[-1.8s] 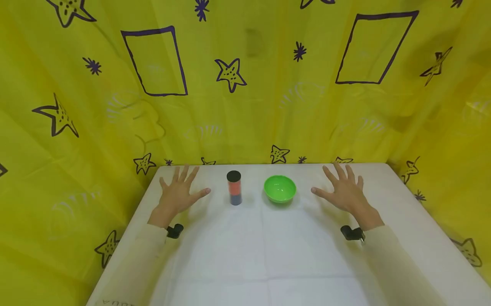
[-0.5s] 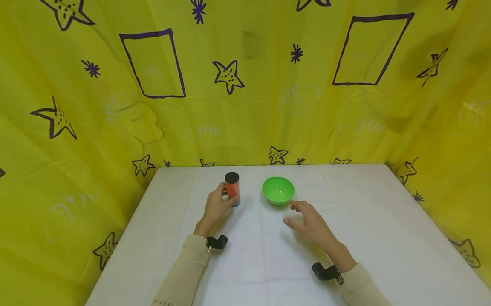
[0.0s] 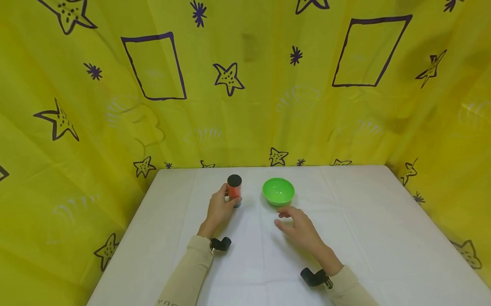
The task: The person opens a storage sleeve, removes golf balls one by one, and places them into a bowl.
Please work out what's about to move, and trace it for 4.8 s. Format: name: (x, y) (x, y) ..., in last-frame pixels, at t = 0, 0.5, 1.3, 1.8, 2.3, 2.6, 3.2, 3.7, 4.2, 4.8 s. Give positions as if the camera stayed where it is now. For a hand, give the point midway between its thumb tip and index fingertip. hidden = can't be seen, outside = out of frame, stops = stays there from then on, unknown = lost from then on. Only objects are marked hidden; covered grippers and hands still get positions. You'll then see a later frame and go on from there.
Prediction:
clear plastic storage sleeve: (235, 192) (239, 195) (245, 207) (249, 212) (247, 213) (245, 209) stops
black round cap: (234, 180) (243, 187) (259, 206) (266, 210) (264, 211) (266, 208) (268, 218) (273, 220) (271, 222) (271, 224)
orange golf ball: (235, 188) (240, 194) (250, 207) (257, 211) (255, 212) (252, 208) (248, 205) (248, 205) stops
orange golf ball: (235, 195) (237, 199) (241, 208) (245, 213) (244, 213) (239, 209) stops
blue golf ball: (236, 204) hidden hidden hidden hidden (230, 211) stops
left hand: (241, 193) (245, 198) (249, 210) (253, 214) (250, 214) (246, 211) stops
right hand: (280, 217) (276, 213) (267, 208) (268, 211) (266, 213) (267, 209) (271, 221) (278, 222) (277, 224) (273, 215)

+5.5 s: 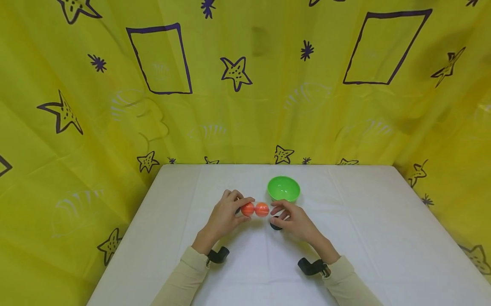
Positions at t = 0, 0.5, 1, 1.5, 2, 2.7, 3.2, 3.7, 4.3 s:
orange golf ball: (262, 209) (263, 210) (271, 211) (274, 211) (278, 207) (290, 187) (287, 185) (284, 187) (281, 191)
orange golf ball: (248, 209) (248, 209) (257, 209) stops
right hand: (274, 214) (273, 216) (274, 215) (276, 215) (282, 210) (295, 188) (292, 186) stops

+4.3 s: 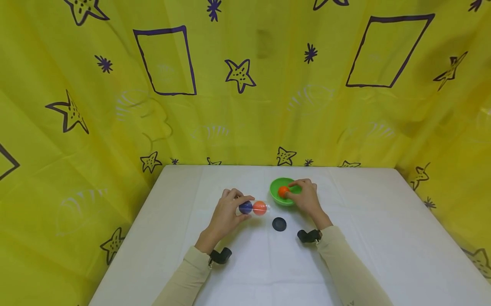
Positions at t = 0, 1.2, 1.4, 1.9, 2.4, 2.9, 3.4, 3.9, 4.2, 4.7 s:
orange golf ball: (259, 207) (260, 206) (261, 206) (270, 208) (275, 208) (276, 208) (278, 206) (287, 195) (291, 188) (291, 184)
blue golf ball: (245, 207) (245, 207) (245, 207) (253, 208) (259, 208) stops
right hand: (291, 190) (273, 213) (273, 213) (273, 214) (276, 213) (277, 213) (281, 210) (291, 198) (296, 188) (297, 185)

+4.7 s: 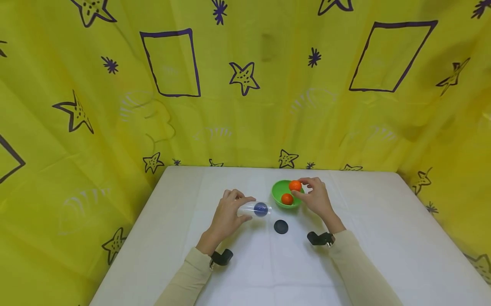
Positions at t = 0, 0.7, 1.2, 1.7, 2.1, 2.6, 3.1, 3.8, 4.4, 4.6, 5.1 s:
orange golf ball: (295, 186) (295, 188) (282, 194) stops
blue golf ball: (261, 209) (261, 210) (263, 211) (263, 211) (262, 210) (262, 211) (263, 213) (273, 215) (277, 215) stops
right hand: (299, 187) (299, 188) (301, 190) (304, 191) (294, 206) (281, 217) (277, 220) (278, 219) (281, 218) stops

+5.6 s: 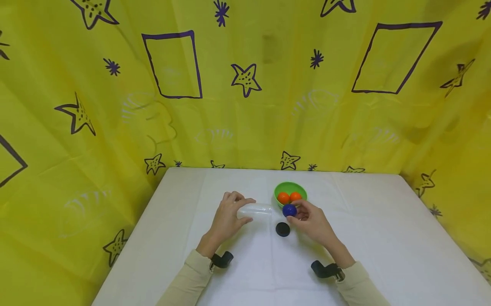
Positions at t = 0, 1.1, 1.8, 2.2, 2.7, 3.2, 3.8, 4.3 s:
clear plastic storage sleeve: (255, 210) (254, 209) (254, 209) (255, 209) (253, 207) (250, 206) (244, 198) (242, 196)
blue golf ball: (289, 211) (299, 191) (297, 198) (296, 200) (291, 203) stops
left hand: (257, 211) (257, 211) (256, 211) (256, 211) (256, 210) (255, 209) (249, 201) (247, 198)
right hand: (293, 214) (303, 192) (301, 200) (301, 202) (304, 200) (310, 199) (321, 196) (326, 194)

